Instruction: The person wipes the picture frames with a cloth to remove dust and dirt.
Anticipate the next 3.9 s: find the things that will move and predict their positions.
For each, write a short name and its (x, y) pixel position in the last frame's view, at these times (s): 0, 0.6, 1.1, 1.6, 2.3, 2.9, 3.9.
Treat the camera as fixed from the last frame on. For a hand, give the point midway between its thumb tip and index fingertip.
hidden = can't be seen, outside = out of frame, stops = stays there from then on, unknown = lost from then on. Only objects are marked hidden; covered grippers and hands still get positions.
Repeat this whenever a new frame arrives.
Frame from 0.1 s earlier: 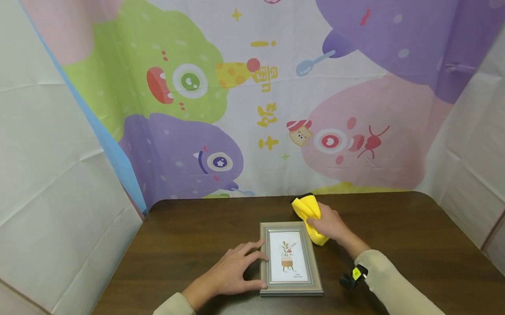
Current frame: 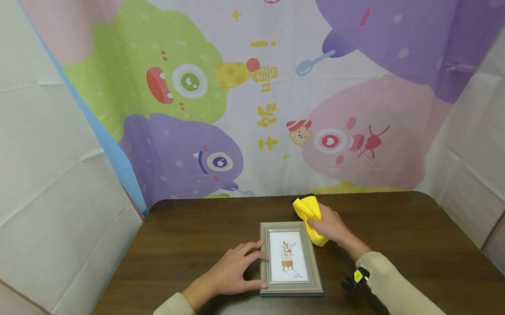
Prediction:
yellow cloth with black trim: (311, 219) (316, 231) (322, 249) (325, 259) (319, 243) (313, 222) (320, 243)
right hand: (303, 213) (309, 226) (314, 244) (317, 253) (312, 235) (308, 215) (313, 237)

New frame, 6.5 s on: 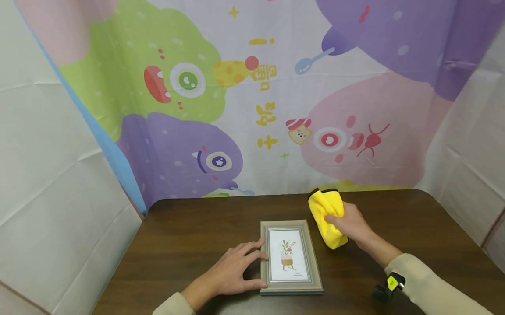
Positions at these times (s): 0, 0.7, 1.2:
yellow cloth with black trim: (328, 217) (345, 203) (335, 223)
right hand: (321, 213) (342, 201) (339, 219)

